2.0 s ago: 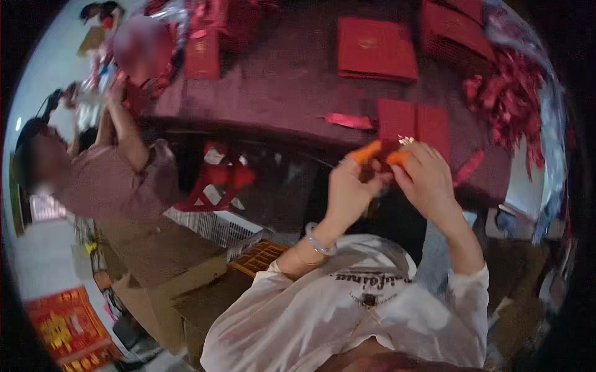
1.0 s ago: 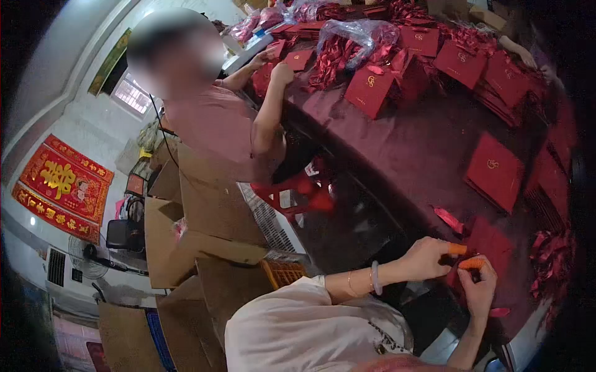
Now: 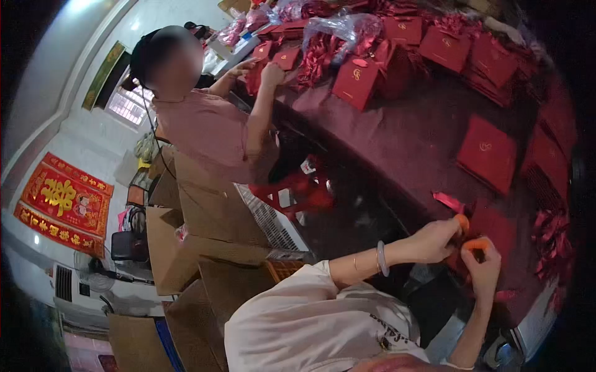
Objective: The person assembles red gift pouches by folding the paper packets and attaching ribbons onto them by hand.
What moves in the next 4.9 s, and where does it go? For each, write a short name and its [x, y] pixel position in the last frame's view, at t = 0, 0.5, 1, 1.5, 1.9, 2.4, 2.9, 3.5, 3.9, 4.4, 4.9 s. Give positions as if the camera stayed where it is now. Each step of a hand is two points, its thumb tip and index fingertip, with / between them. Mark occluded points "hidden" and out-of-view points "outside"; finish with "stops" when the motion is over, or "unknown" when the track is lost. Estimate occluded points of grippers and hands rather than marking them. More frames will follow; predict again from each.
red paper gift bag with gold logo: [488, 237] [482, 242] [479, 242] [480, 243] [479, 243] [476, 243] [476, 245] [477, 244] [472, 243] [471, 249] [471, 250]
red satin ribbon: [500, 296] [498, 290] [496, 293] [477, 295] [453, 253] [471, 259] [481, 268] [475, 266] [462, 259] [462, 266] [461, 269]
left hand: [451, 248]/[461, 229] [452, 245]/[457, 228] [447, 250]/[456, 235] [443, 252]/[444, 245] [398, 255]/[396, 246] [455, 242]/[466, 220] [457, 240]/[459, 211] [459, 231]/[459, 206] [456, 229]/[456, 206] [456, 237]/[457, 212] [458, 245]/[454, 217]
right hand: [464, 252]/[468, 249] [464, 252]/[468, 239] [463, 253]/[465, 247] [463, 262]/[466, 250] [462, 263]/[467, 243] [472, 267]/[476, 247] [506, 281]/[511, 271] [519, 251]/[515, 237] [480, 233]/[481, 220] [472, 229]/[474, 223] [470, 235]/[473, 232]

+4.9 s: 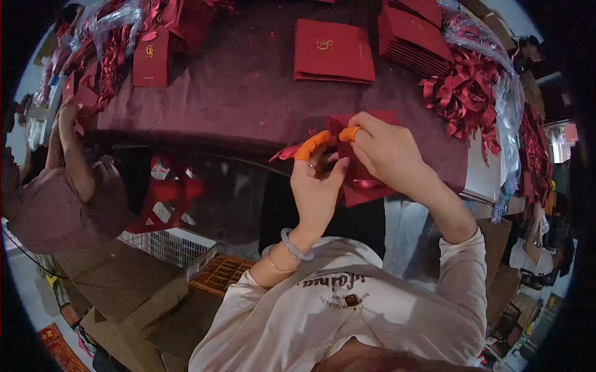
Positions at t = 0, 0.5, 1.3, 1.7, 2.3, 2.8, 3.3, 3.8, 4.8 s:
red paper gift bag with gold logo: [367, 158] [372, 162] [394, 155] [402, 156] [399, 159] [398, 157] [400, 159] outside outside
red satin ribbon: [369, 183] [368, 186] [377, 178] [379, 173] [338, 167] [335, 171] [342, 162] hidden hidden
left hand: [347, 161]/[324, 135] [347, 163]/[327, 140] [333, 146]/[332, 117] [314, 158]/[309, 124] [257, 174]/[228, 156] [322, 205]/[310, 185] [346, 185]/[338, 174] [346, 73]/[328, 34] [322, 79]/[290, 55]
right hand: [355, 143]/[358, 138] [352, 143]/[355, 134] [355, 138]/[348, 131] [358, 139]/[350, 130] [356, 139]/[348, 137] [358, 139]/[350, 136] [383, 183]/[377, 135] outside outside

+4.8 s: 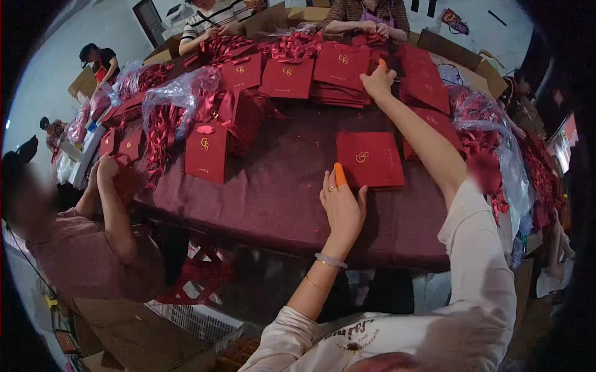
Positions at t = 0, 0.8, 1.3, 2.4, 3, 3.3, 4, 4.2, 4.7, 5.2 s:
red paper gift bag with gold logo: [343, 65] [372, 74] [372, 74] hidden hidden hidden hidden hidden hidden hidden
red paper gift bag with gold logo: [370, 159] [386, 226] [382, 227] [390, 230] [391, 233] [389, 232] [392, 231] stops
red satin ribbon: hidden hidden hidden [437, 223] [422, 231] [420, 226] [423, 227] [428, 225] [415, 236] [415, 236]
left hand: [362, 188]/[336, 168] [372, 247]/[357, 226] [364, 251]/[345, 235] [376, 272]/[364, 243] [375, 267]/[352, 236] [377, 268]/[353, 238] [382, 270]/[358, 243] [382, 267]/[358, 241] [372, 256]/[355, 238] [370, 254]/[357, 238]
right hand: [359, 76]/[380, 63] [400, 269]/[397, 246] [471, 218]/[464, 209] [394, 237]/[392, 229] [384, 256]/[385, 248] [387, 259]/[389, 254] [382, 258]/[386, 246] [389, 262]/[394, 249] [482, 355]/[462, 356] [484, 364]/[463, 357]

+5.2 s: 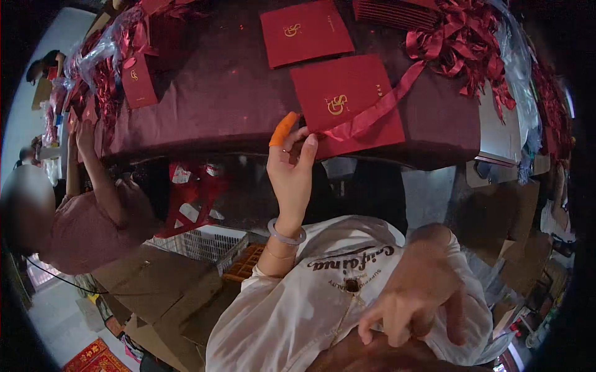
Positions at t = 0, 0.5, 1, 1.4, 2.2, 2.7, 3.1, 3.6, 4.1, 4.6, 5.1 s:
red paper gift bag with gold logo: [347, 104] [348, 104] [348, 106] [350, 107] [349, 106] [348, 109] [354, 111] [357, 108] [361, 122] stops
red satin ribbon: [377, 112] [377, 112] [377, 112] [401, 103] [400, 105] [386, 108] [369, 122] [395, 124] [368, 145] [363, 145] [374, 147]
left hand: [311, 138]/[294, 119] [312, 137]/[294, 118] [309, 136]/[294, 117] [313, 141]/[299, 118] [308, 144]/[317, 119] [268, 163]/[262, 156] [275, 137]/[261, 120] [321, 124]/[294, 101] [329, 122]/[307, 100] [331, 126]/[308, 98] [331, 130]/[306, 100]
right hand: [461, 340]/[437, 315] [460, 349]/[440, 322] [417, 317]/[405, 292] [337, 128]/[336, 116] [337, 144]/[343, 119] [339, 140]/[335, 123] [404, 82]/[420, 77] [452, 87]/[445, 75] [346, 100]/[344, 89] [344, 107]/[346, 99] [339, 104]/[341, 97]

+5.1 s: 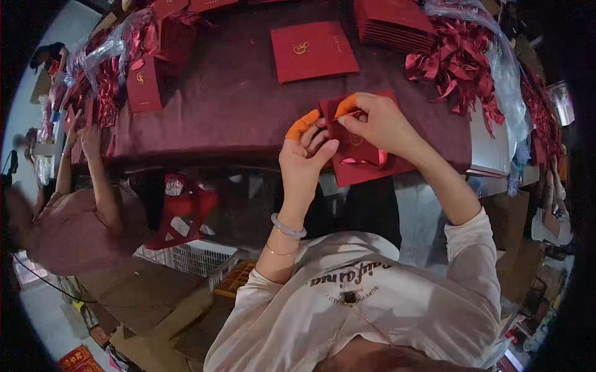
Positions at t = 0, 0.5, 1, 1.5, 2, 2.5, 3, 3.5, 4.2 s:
red paper gift bag with gold logo: [367, 139] [364, 136] [365, 137] [366, 139] [365, 140] [364, 142] [364, 143] [370, 140] [354, 126]
red satin ribbon: [374, 162] [375, 158] [382, 150] [380, 150] [354, 147] [355, 143] [337, 149] [335, 143] hidden
left hand: [336, 144]/[313, 116] [336, 143]/[314, 116] [321, 132]/[314, 115] [321, 132]/[315, 126] [266, 157]/[255, 150] [319, 168]/[314, 154] [295, 157]/[303, 148] [311, 191]/[309, 168] [334, 112]/[310, 104]
right hand: [345, 120]/[346, 114] [340, 121]/[342, 112] [349, 99]/[338, 102] [349, 109]/[336, 105] [346, 112]/[334, 110] [348, 103]/[336, 100] [348, 105]/[336, 101] [353, 108]/[341, 102] [381, 177]/[388, 161]

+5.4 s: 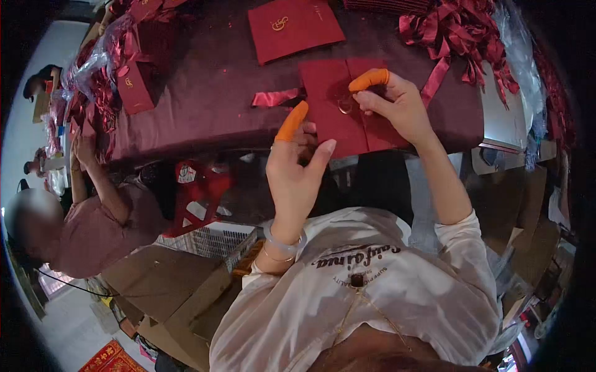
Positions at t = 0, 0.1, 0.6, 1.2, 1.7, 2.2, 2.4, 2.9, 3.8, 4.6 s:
red paper gift bag with gold logo: [354, 107] [352, 108] [350, 106] [349, 101] [350, 104] [356, 104] [356, 105] [356, 106] [360, 110] [364, 115]
red satin ribbon: [430, 88] [430, 91] [426, 105] [416, 109] [423, 105] [433, 97] [434, 97] [437, 97] [443, 105] [350, 131]
left hand: [332, 143]/[307, 112] [327, 140]/[306, 111] [329, 145]/[313, 116] [332, 151]/[314, 119] [328, 146]/[311, 119] [333, 143]/[320, 125] [336, 148]/[328, 136] [326, 147]/[323, 140] [324, 146]/[320, 136] [292, 175]/[283, 170]
right hand: [359, 100]/[352, 89] [356, 103]/[350, 92] [345, 133]/[341, 123] [345, 157]/[337, 143] [342, 140]/[343, 129] [352, 127]/[345, 117] [351, 129]/[344, 118] [350, 140]/[345, 124] [347, 142]/[348, 124] [338, 119]/[349, 114]

